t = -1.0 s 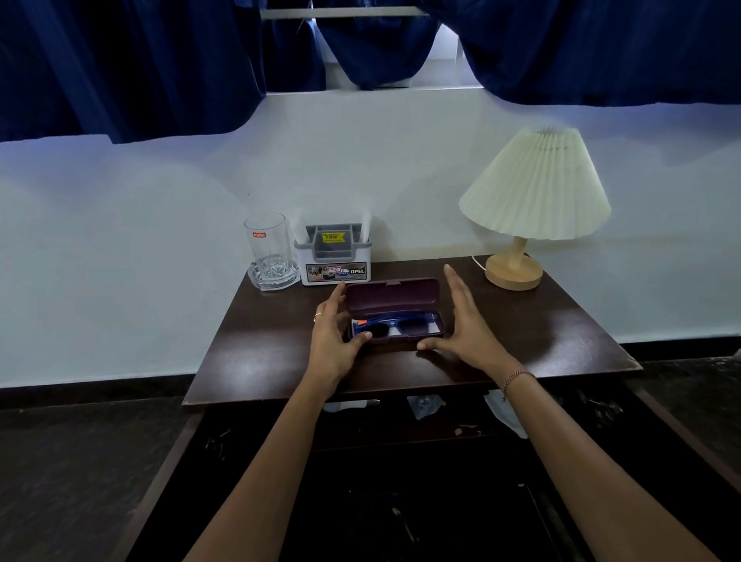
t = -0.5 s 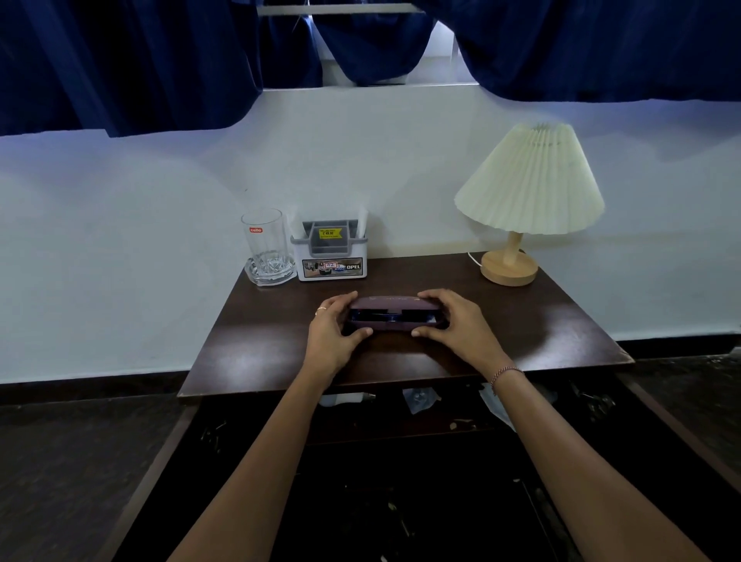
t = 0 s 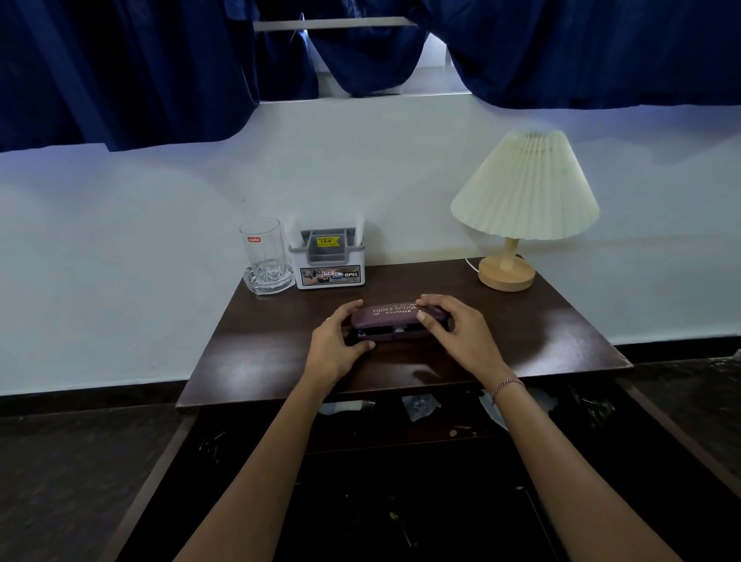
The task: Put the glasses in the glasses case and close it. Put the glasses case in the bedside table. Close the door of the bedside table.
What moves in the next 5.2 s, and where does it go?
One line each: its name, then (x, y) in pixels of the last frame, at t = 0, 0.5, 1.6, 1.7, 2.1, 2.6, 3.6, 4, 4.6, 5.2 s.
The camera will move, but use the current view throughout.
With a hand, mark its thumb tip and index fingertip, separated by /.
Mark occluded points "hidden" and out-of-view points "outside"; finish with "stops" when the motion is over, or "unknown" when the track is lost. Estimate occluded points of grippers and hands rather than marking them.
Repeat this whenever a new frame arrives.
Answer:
maroon glasses case: (396, 322) (396, 319) (395, 324) (395, 324) (397, 327) (406, 386) (476, 413) (455, 402) (449, 402) (442, 401)
left hand: (372, 346)/(362, 301) (372, 325)/(368, 304) (375, 336)/(371, 313) (375, 335)/(370, 311) (378, 342)/(373, 314) (379, 413)/(369, 376) (441, 410)/(452, 383) (422, 405)/(433, 389) (433, 438)/(434, 419) (206, 452)/(168, 434)
right hand: (419, 315)/(417, 303) (414, 329)/(419, 297) (414, 335)/(416, 308) (414, 334)/(415, 308) (417, 321)/(413, 307) (435, 398)/(437, 364) (494, 427)/(490, 406) (477, 405)/(475, 396) (485, 427)/(480, 401) (644, 447)/(705, 398)

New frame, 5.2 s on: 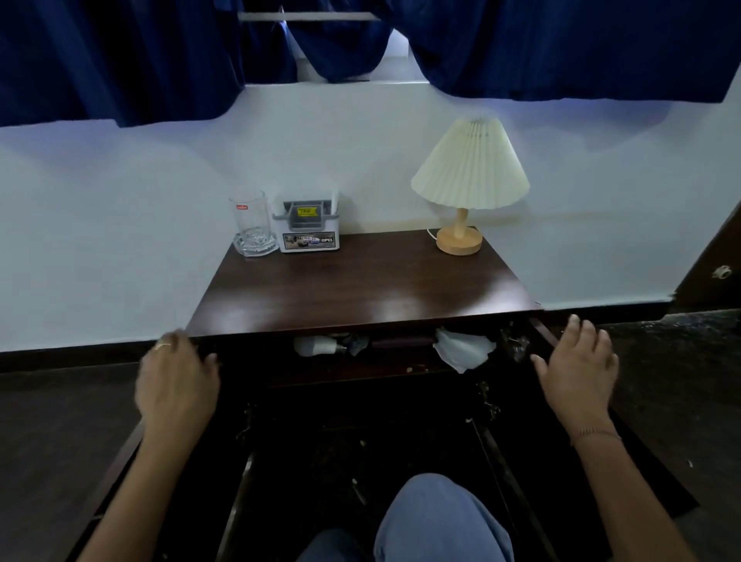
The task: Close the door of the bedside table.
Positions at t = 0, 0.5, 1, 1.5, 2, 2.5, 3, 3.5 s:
dark wooden cabinet door: (156, 475) (157, 492) (175, 511) (249, 449) (277, 423) (284, 394) (281, 387) (281, 370)
dark wooden cabinet door: (591, 440) (570, 449) (534, 451) (514, 427) (458, 404) (450, 382) (446, 378) (450, 368)
left hand: (210, 361)/(181, 348) (167, 439)/(158, 443) (155, 500)/(185, 501) (285, 469)/(303, 469) (334, 414)/(339, 416) (349, 363)/(350, 370) (350, 358)/(352, 363) (349, 354)/(345, 361)
right hand: (536, 362)/(579, 325) (575, 417)/(589, 430) (532, 425)/(528, 438) (516, 468)/(503, 457) (419, 414)/(410, 415) (396, 363)/(388, 373) (392, 357)/(386, 366) (395, 354)/(397, 357)

